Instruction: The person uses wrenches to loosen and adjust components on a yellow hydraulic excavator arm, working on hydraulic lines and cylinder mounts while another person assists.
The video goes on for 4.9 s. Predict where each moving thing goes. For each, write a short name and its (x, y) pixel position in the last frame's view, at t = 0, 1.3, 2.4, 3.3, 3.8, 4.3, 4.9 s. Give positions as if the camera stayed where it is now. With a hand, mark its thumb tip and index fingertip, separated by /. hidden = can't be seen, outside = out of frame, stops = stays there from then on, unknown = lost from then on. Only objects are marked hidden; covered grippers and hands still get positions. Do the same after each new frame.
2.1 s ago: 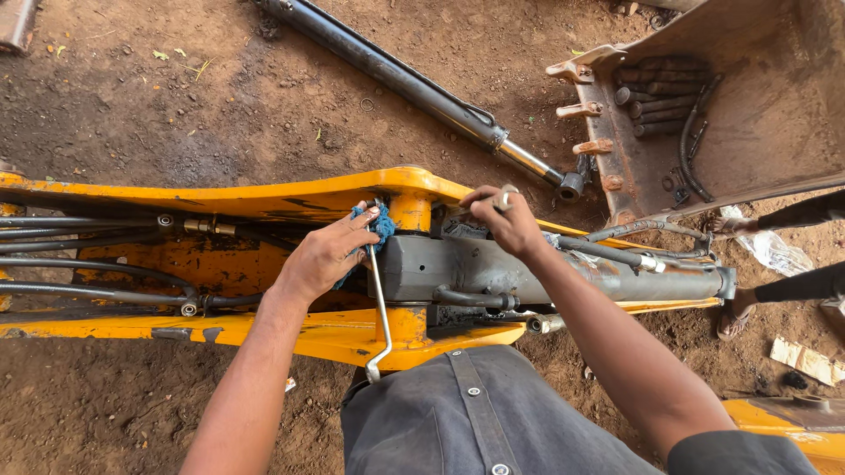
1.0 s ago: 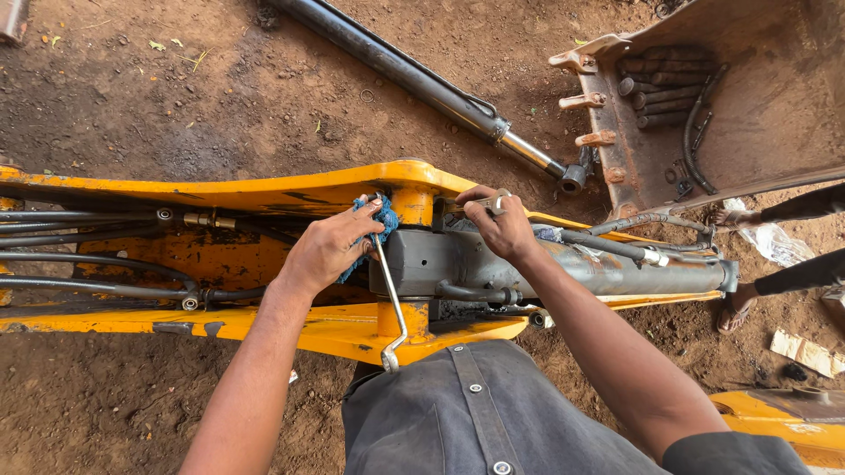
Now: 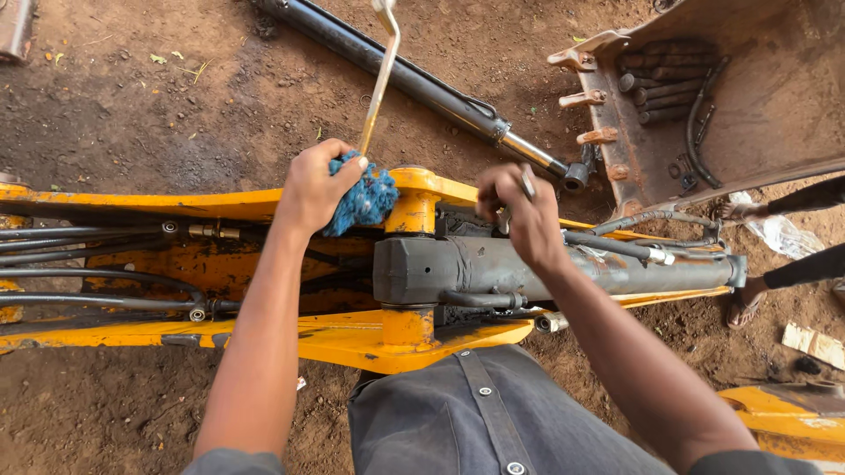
blue cleaning rag: (363, 198) (391, 455) (346, 424) (360, 426) (376, 415) (387, 385) (378, 407)
long offset ring wrench: (376, 99) (533, 160) (494, 175) (503, 183) (511, 184) (477, 177) (411, 177)
steel combination wrench: (515, 198) (554, 185) (517, 206) (529, 215) (532, 218) (472, 206) (405, 192)
left hand: (367, 164)/(362, 165) (399, 463)/(402, 440) (313, 428)/(343, 402) (330, 457)/(346, 423) (337, 419)/(351, 408) (356, 409)/(352, 398) (380, 233)/(353, 206)
right hand: (499, 178)/(482, 192) (560, 129)/(555, 154) (523, 152)/(520, 177) (553, 158)/(541, 190) (548, 155)/(542, 183) (451, 170)/(437, 181) (385, 180)/(391, 190)

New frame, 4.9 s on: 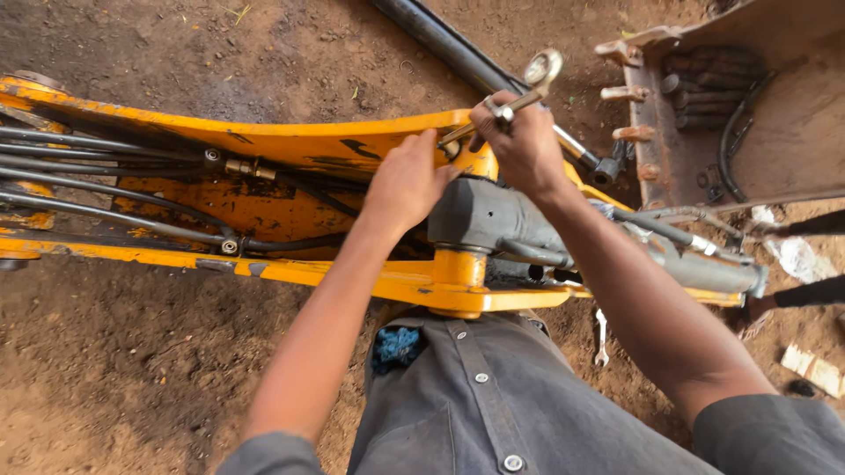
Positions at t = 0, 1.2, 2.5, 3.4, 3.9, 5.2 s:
long offset ring wrench: (499, 112) (431, 229) (439, 227) (477, 146) (430, 227) (432, 227)
steel combination wrench: (491, 125) (585, 155) (559, 157) (545, 195) (551, 145) (549, 147)
left hand: (455, 167)/(430, 138) (461, 171)/(452, 145) (474, 176)/(458, 149) (480, 141)/(450, 151) (464, 182)/(450, 142) (465, 184)/(452, 140)
right hand: (476, 109)/(476, 123) (590, 141)/(571, 157) (563, 145)/(549, 157) (540, 202)/(537, 186) (550, 135)/(540, 146) (544, 139)/(535, 148)

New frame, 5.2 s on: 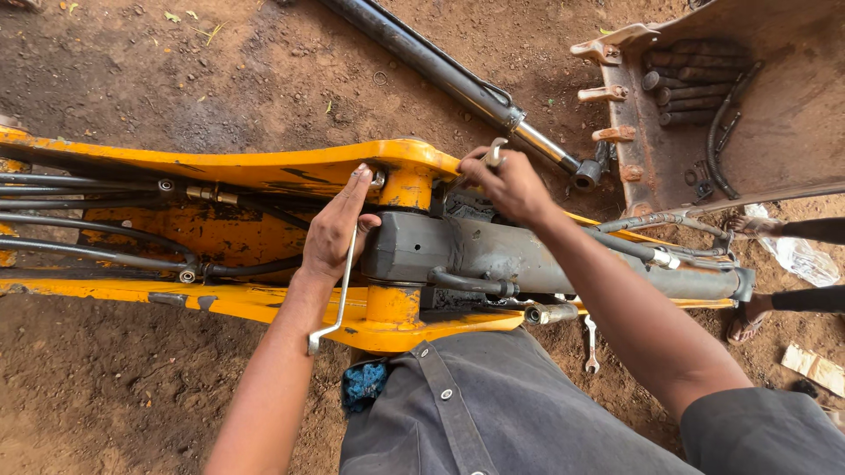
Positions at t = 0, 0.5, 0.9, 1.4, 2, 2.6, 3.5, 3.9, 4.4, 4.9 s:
long offset ring wrench: (350, 261) (379, 175) (356, 263) (347, 264) (370, 243) (352, 264) (350, 263) (380, 200) (353, 264) (371, 232)
steel combination wrench: (477, 169) (469, 231) (482, 175) (474, 174) (488, 193) (484, 182) (477, 172) (461, 235) (482, 177) (463, 230)
left hand: (383, 215)/(366, 169) (397, 164)/(371, 181) (387, 209)/(362, 170) (385, 217)/(363, 171) (389, 189)/(364, 180) (386, 207)/(364, 172) (386, 217)/(367, 172) (390, 172)/(368, 187) (388, 209)/(373, 174) (389, 185)/(375, 178)
right hand: (468, 162)/(464, 170) (465, 244)/(462, 217) (481, 167)/(475, 174) (472, 167)/(465, 174) (491, 193)/(483, 195) (470, 182)/(466, 181) (477, 164)/(470, 172) (456, 250)/(452, 225) (489, 170)/(479, 177) (457, 239)/(455, 218)

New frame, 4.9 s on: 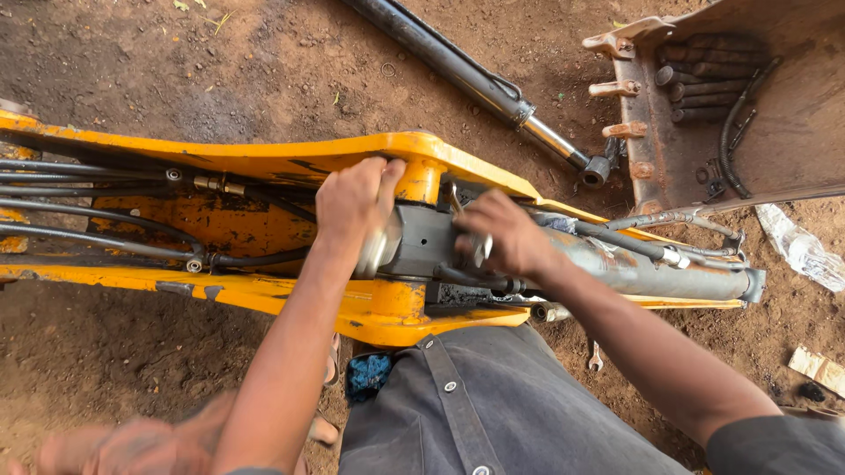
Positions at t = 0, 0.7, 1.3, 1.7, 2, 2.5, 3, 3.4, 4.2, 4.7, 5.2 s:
long offset ring wrench: (376, 224) (357, 255) (400, 166) (357, 256) (355, 256) (382, 200) (374, 234) (360, 254) (393, 159) (360, 257) (357, 258)
steel combination wrench: (469, 224) (486, 168) (486, 208) (491, 165) (489, 171) (481, 222) (492, 203) (488, 173) (474, 227) (490, 170) (489, 168)
left hand: (395, 177)/(381, 170) (392, 204)/(379, 164) (400, 164)/(380, 174) (389, 199)/(381, 165) (391, 200)/(381, 165) (400, 165)/(382, 179) (393, 177)/(384, 166) (386, 193)/(382, 162) (399, 155)/(381, 171) (390, 196)/(379, 164) (390, 199)/(381, 165)
right hand: (463, 233)/(461, 212) (487, 159)/(478, 167) (484, 215)/(482, 201) (497, 156)/(487, 163) (485, 168)/(479, 173) (473, 238)/(469, 215) (490, 215)/(486, 202) (492, 178)/(485, 177) (474, 243)/(470, 224) (494, 171)/(483, 172) (494, 165)/(484, 168)

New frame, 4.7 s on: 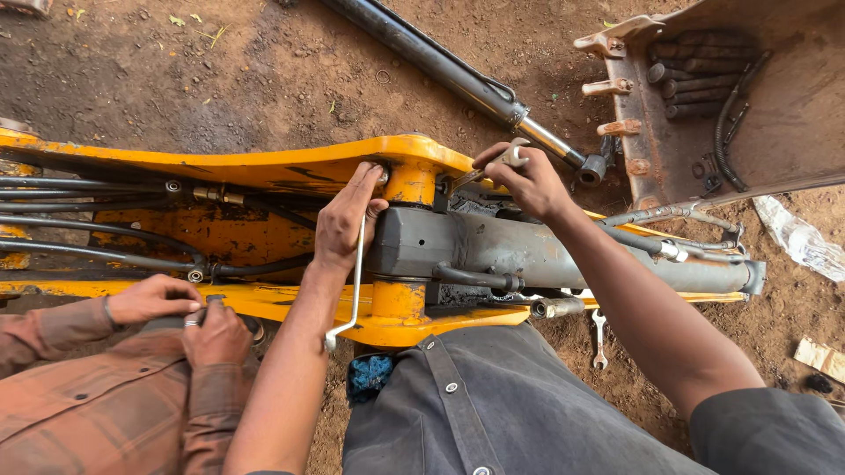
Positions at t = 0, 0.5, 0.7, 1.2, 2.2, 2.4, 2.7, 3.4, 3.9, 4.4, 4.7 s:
long offset ring wrench: (359, 260) (356, 261) (355, 261) (397, 162) (355, 259) (354, 259) (353, 258) (351, 256) (349, 254) (400, 147) (373, 250)
steel combination wrench: (485, 169) (484, 167) (481, 167) (464, 226) (499, 181) (504, 175) (496, 176) (484, 194) (474, 201) (462, 227) (493, 200)
left hand: (387, 198)/(375, 167) (387, 202)/(376, 168) (387, 202)/(376, 167) (396, 158)/(379, 174) (384, 200)/(375, 168) (386, 201)/(376, 167) (381, 206)/(378, 168) (376, 209)/(379, 169) (380, 208)/(380, 167) (399, 159)/(380, 166) (384, 182)/(379, 170)
right hand: (488, 170)/(478, 172) (488, 164)/(479, 167) (485, 164)/(476, 170) (463, 247)/(458, 224) (505, 168)/(510, 175) (512, 164)/(516, 163) (502, 173)/(506, 168) (489, 191)/(495, 193) (479, 199)/(481, 201) (458, 259)/(458, 236) (491, 210)/(489, 202)

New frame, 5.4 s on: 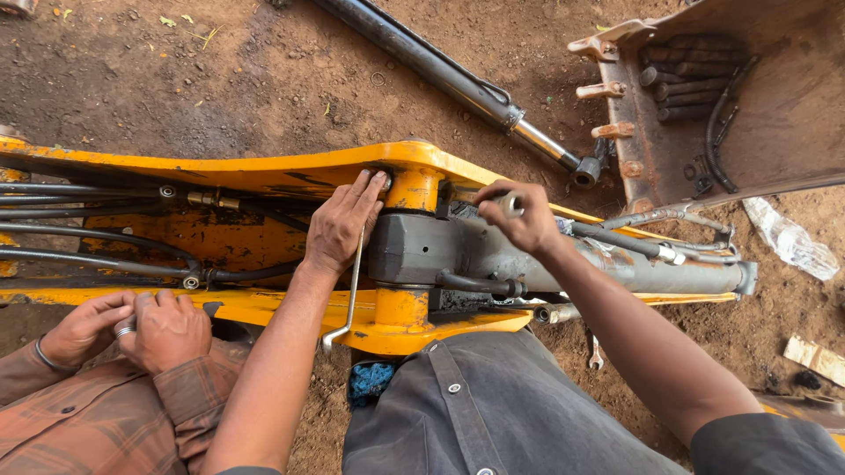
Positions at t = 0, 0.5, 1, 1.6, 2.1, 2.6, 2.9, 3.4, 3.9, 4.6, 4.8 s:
long offset ring wrench: (357, 267) (359, 268) (357, 266) (399, 154) (359, 267) (359, 267) (380, 253) (368, 260) (352, 264) stops
steel combination wrench: (482, 201) (490, 201) (483, 202) (462, 233) (488, 193) (478, 206) (478, 208) (492, 216) (488, 189) (492, 197) (479, 203)
left hand: (378, 203)/(379, 173) (377, 197)/(381, 175) (372, 202)/(377, 171) (387, 171)/(376, 169) (375, 202)/(379, 173) (378, 203)/(380, 173) (382, 189)/(379, 178) (378, 195)/(379, 176) (378, 203)/(380, 174) stops
right hand: (483, 207)/(478, 203) (488, 208)/(485, 204) (480, 205)/(480, 201) (462, 268)/(458, 240) (495, 198)/(491, 190) (479, 214)/(477, 202) (467, 223)/(466, 206) (487, 228)/(488, 212) (494, 191)/(488, 191) (494, 203)/(489, 196) (482, 211)/(480, 201)

